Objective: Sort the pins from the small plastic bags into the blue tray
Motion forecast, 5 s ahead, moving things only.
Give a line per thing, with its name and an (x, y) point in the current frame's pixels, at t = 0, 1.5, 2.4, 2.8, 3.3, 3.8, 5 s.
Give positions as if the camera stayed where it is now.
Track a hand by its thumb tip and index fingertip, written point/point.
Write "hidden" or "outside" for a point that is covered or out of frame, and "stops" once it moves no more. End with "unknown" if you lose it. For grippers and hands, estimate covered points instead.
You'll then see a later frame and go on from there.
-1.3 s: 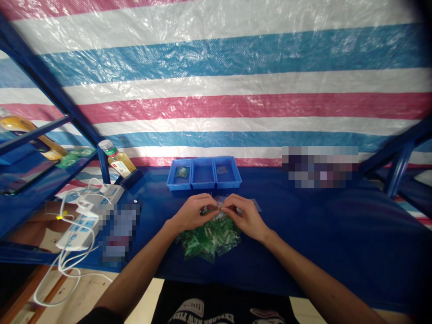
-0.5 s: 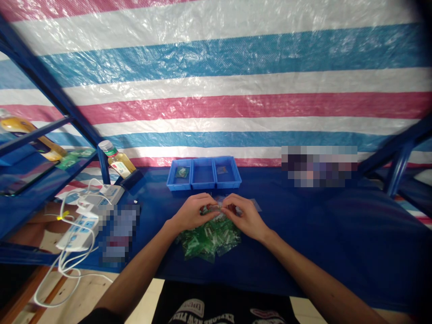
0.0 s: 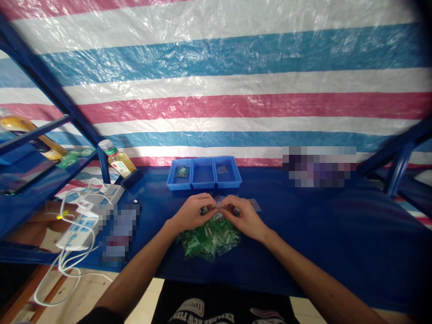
small clear plastic bag: (219, 207) (219, 207) (220, 207) (219, 206) (220, 203) (219, 205) (228, 177)
left hand: (218, 212)/(217, 213) (217, 211)/(217, 211) (218, 211)/(216, 212) (216, 208)/(217, 206) (211, 201)/(218, 199) (210, 201)/(209, 204) (213, 202)/(216, 202)
right hand: (221, 210)/(221, 211) (223, 211)/(219, 212) (222, 212)/(223, 215) (228, 211)/(217, 210) (229, 204)/(222, 201) (225, 206)/(225, 207) (223, 208)/(219, 204)

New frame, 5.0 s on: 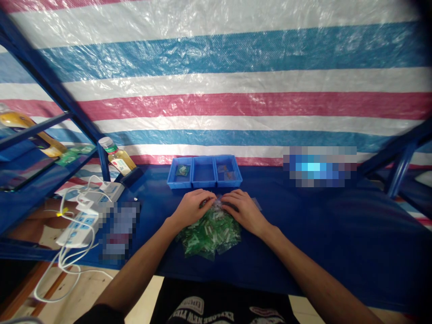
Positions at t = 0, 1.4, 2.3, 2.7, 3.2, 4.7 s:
left hand: (213, 200)/(216, 201) (217, 206)/(220, 206) (219, 211)/(216, 208) (220, 211)/(211, 212) (219, 211)/(217, 209) (215, 207)/(217, 207)
right hand: (223, 207)/(219, 203) (226, 208)/(217, 206) (222, 210)/(222, 214) (222, 211)/(220, 212) (224, 209)/(226, 215) (223, 208)/(221, 211)

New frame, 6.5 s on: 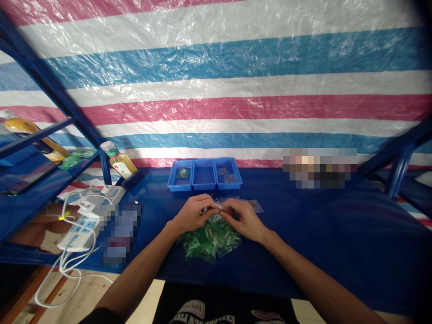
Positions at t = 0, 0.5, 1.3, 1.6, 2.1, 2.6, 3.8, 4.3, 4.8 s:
small clear plastic bag: (219, 208) (219, 209) (221, 210) (217, 204) (218, 206) (223, 195) (228, 178) stops
left hand: (218, 211)/(216, 213) (218, 212)/(215, 214) (219, 211)/(220, 208) (213, 202)/(216, 196) (217, 207)/(214, 208) (210, 196)/(209, 198) (204, 199)/(203, 199) (202, 198)/(202, 201) (201, 197)/(202, 199)
right hand: (222, 213)/(223, 215) (223, 213)/(223, 215) (225, 210)/(221, 212) (227, 210)/(221, 202) (224, 215)/(214, 206) (234, 200)/(226, 194) (231, 205)/(224, 207) stops

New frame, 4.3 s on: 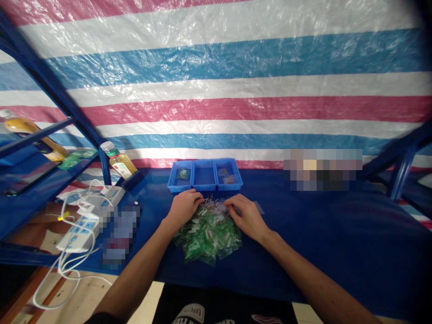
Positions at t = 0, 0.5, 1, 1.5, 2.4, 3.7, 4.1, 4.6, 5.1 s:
left hand: (203, 199)/(202, 202) (201, 198)/(202, 200) (199, 199)/(201, 202) (199, 199)/(201, 201) (200, 199)/(202, 199) (204, 195)/(207, 195) (213, 206)/(217, 206) (213, 205)/(215, 207) (216, 210)/(220, 208)

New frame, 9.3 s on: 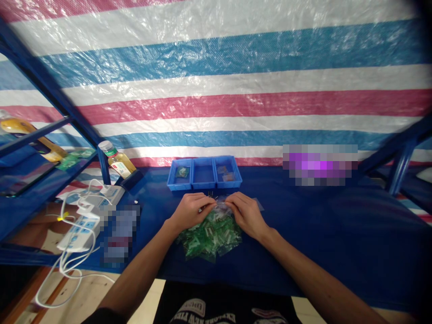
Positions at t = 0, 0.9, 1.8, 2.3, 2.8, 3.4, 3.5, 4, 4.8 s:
left hand: (214, 206)/(215, 206) (218, 211)/(215, 212) (217, 209)/(217, 209) (214, 203)/(214, 204) (197, 185)/(197, 186) (201, 198)/(201, 198) (201, 196)/(201, 197) (214, 207)/(214, 204) (216, 210)/(218, 210)
right hand: (228, 204)/(225, 208) (225, 209)/(221, 212) (226, 206)/(224, 209) (228, 203)/(225, 202) (227, 204)/(224, 205) (227, 204)/(224, 206) (228, 203)/(224, 205) (225, 205)/(221, 206) (221, 211)/(217, 207)

